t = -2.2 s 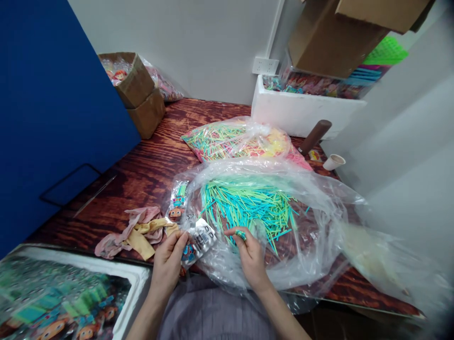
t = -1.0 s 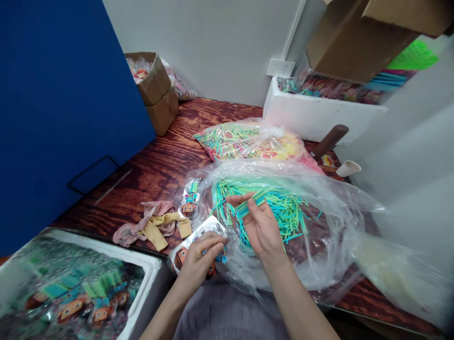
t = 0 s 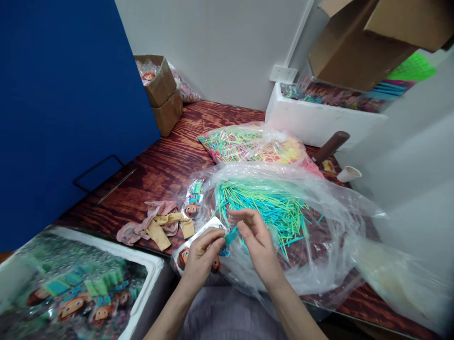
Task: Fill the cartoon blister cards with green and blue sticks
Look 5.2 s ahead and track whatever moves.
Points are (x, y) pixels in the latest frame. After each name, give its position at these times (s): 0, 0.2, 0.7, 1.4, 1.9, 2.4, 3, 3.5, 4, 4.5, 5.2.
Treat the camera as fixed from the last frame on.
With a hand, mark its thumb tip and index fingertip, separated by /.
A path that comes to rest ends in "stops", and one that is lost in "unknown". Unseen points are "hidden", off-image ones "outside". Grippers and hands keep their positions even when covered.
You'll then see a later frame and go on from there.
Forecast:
cartoon doll packet: (221, 251) (217, 251) (194, 214) (194, 195) stops
bunch of green and blue sticks: (231, 236) (221, 245) (197, 204) hidden hidden hidden hidden hidden hidden hidden hidden
bunch of green and blue sticks: hidden hidden hidden hidden hidden (253, 197) (256, 230) (250, 233) (280, 241) (241, 242) (236, 221)
left hand: (224, 240)/(228, 238) (222, 240)/(225, 238) (200, 201)/(201, 201) (192, 189)/(192, 185) unknown
right hand: (239, 222)/(232, 220) (226, 237)/(222, 244) (241, 221)/(235, 220) (234, 200)/(233, 199) (240, 190)/(239, 194) (251, 199)/(250, 202) (251, 219)/(251, 221) (244, 233)/(245, 232) (277, 234)/(272, 233) (233, 243)/(232, 248) (232, 220)/(228, 220)

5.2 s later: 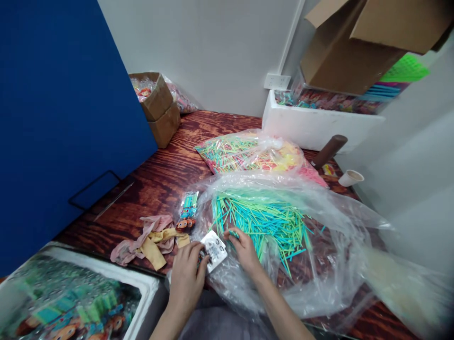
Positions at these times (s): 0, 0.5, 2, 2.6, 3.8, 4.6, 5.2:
cartoon doll packet: (209, 253) (209, 253) (201, 259) (202, 260) (205, 281) (215, 276) (223, 277)
bunch of green and blue sticks: (233, 235) (239, 241) (253, 231) (254, 233) (251, 251) (241, 246) (228, 271)
left hand: (206, 255)/(205, 247) (207, 256)/(204, 243) (194, 249)/(199, 239) (193, 245)/(199, 237) (214, 263)/(211, 274) (221, 263)/(226, 269) (222, 263)/(227, 259)
right hand: (228, 234)/(225, 235) (232, 240)/(225, 240) (255, 238)/(250, 239) (259, 240)/(252, 243) (247, 246)/(244, 241) (239, 240)/(234, 241) (237, 257)/(231, 259)

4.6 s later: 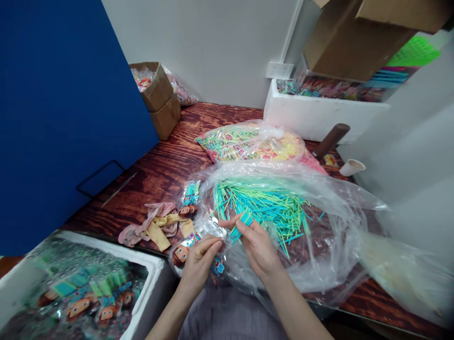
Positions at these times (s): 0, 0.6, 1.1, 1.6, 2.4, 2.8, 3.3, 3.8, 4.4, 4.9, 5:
cartoon doll packet: (216, 253) (223, 251) (207, 243) (193, 198) stops
cartoon doll packet: (189, 248) (189, 248) (189, 248) (189, 248) (189, 248) (189, 248) (189, 248) (189, 248) (189, 248) (211, 233) (211, 233)
bunch of green and blue sticks: (240, 226) (227, 246) (210, 238) hidden hidden hidden hidden hidden hidden hidden hidden
bunch of green and blue sticks: hidden hidden hidden hidden hidden (254, 212) (238, 211) (236, 221) (239, 228) stops
left hand: (222, 242)/(226, 248) (222, 241)/(227, 239) (206, 229)/(207, 227) (192, 188)/(192, 189) (190, 207)/(192, 202) (219, 206)/(222, 201) (235, 198)/(237, 189) (239, 229)/(241, 207) (209, 237)/(203, 221) (205, 233)/(204, 233) (206, 233)/(204, 234)
right hand: (238, 220)/(234, 222) (236, 234)/(230, 237) (239, 231)/(233, 223) (230, 197)/(229, 199) (243, 193)/(240, 193) (251, 206)/(249, 210) (231, 213)/(233, 217) (230, 221)/(223, 218) (233, 228)/(225, 229) stops

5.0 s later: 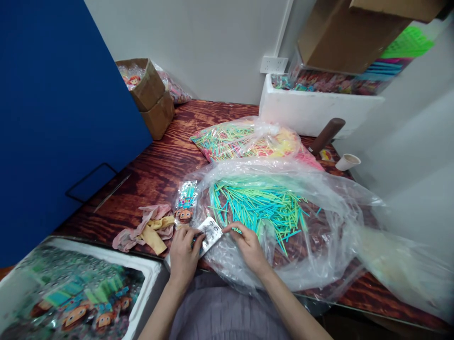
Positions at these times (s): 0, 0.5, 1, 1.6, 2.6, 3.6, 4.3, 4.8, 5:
cartoon doll packet: (204, 237) (202, 240) (198, 244) (202, 248) (208, 256) (197, 247) (188, 197) stops
bunch of green and blue sticks: (237, 230) (237, 232) (238, 233) (247, 216) (236, 221) (205, 233) hidden hidden hidden
left hand: (202, 234)/(201, 235) (195, 236)/(202, 233) (188, 235)/(192, 231) (209, 236)/(214, 236) (216, 241)/(223, 243) (200, 226)/(200, 224) (189, 192)/(187, 184) (186, 199)/(188, 195) (184, 203)/(188, 199)
right hand: (231, 231)/(223, 231) (231, 233)/(224, 235) (230, 234)/(225, 238) (242, 213)/(239, 212) (233, 212)/(234, 218) (225, 243)/(223, 223) (246, 219)/(251, 220) (247, 214)/(244, 213) (248, 211)/(245, 212)

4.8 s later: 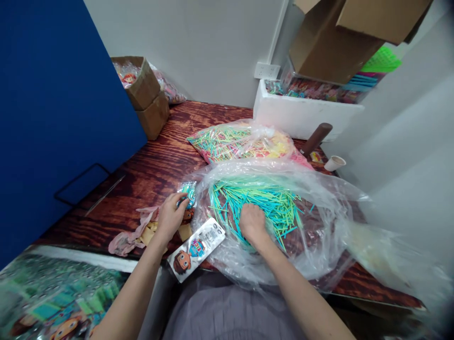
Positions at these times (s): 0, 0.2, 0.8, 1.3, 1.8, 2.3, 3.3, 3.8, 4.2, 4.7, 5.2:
cartoon doll packet: (196, 249) (196, 249) (196, 249) (196, 249) (196, 249) (196, 249) (196, 249) (210, 242) (209, 243) stops
bunch of green and blue sticks: hidden (248, 208) (270, 211) (281, 217) (252, 230) (239, 213) (261, 208) (257, 220) (258, 224) (254, 231) (252, 234)
left hand: (188, 199)/(189, 195) (186, 203)/(189, 199) (220, 208)/(223, 205) (228, 210)/(232, 208) (248, 209)/(249, 204) (220, 211)/(224, 207) (203, 236)/(199, 227) (197, 233)/(200, 228) (190, 228)/(192, 231) (195, 231)/(193, 240) (199, 232)/(198, 239)
right hand: (247, 212)/(244, 212) (248, 210)/(245, 211) (263, 206)/(263, 203) (273, 208)/(277, 213) (244, 226)/(245, 230) (235, 213)/(233, 215) (259, 209)/(255, 210) (252, 218)/(247, 219) (253, 223)/(245, 223) (249, 229)/(242, 230) (247, 232)/(241, 233)

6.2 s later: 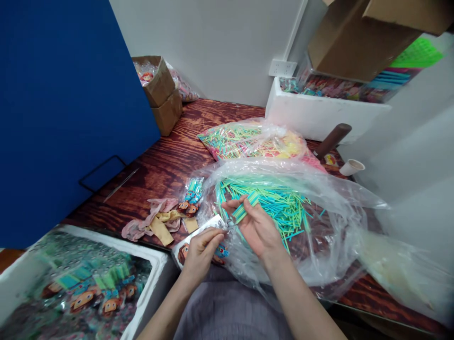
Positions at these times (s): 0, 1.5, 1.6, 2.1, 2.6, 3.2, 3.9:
cartoon doll packet: (219, 246) (194, 193) (198, 190) (196, 190) stops
bunch of green and blue sticks: (245, 207) (196, 187) hidden hidden hidden hidden hidden
bunch of green and blue sticks: hidden hidden hidden hidden hidden (238, 200) (248, 221)
left hand: (223, 234)/(229, 237) (198, 181)/(198, 182) (200, 180)/(199, 178) (194, 190)/(195, 187) (197, 204)/(200, 201) (194, 210)/(199, 207) (247, 209)/(252, 204)
right hand: (245, 198)/(241, 202) (257, 215)/(252, 217) (249, 215)/(244, 217) (229, 207)/(229, 209) (239, 203)/(239, 203) (240, 203)/(238, 203) (234, 220)/(234, 221)

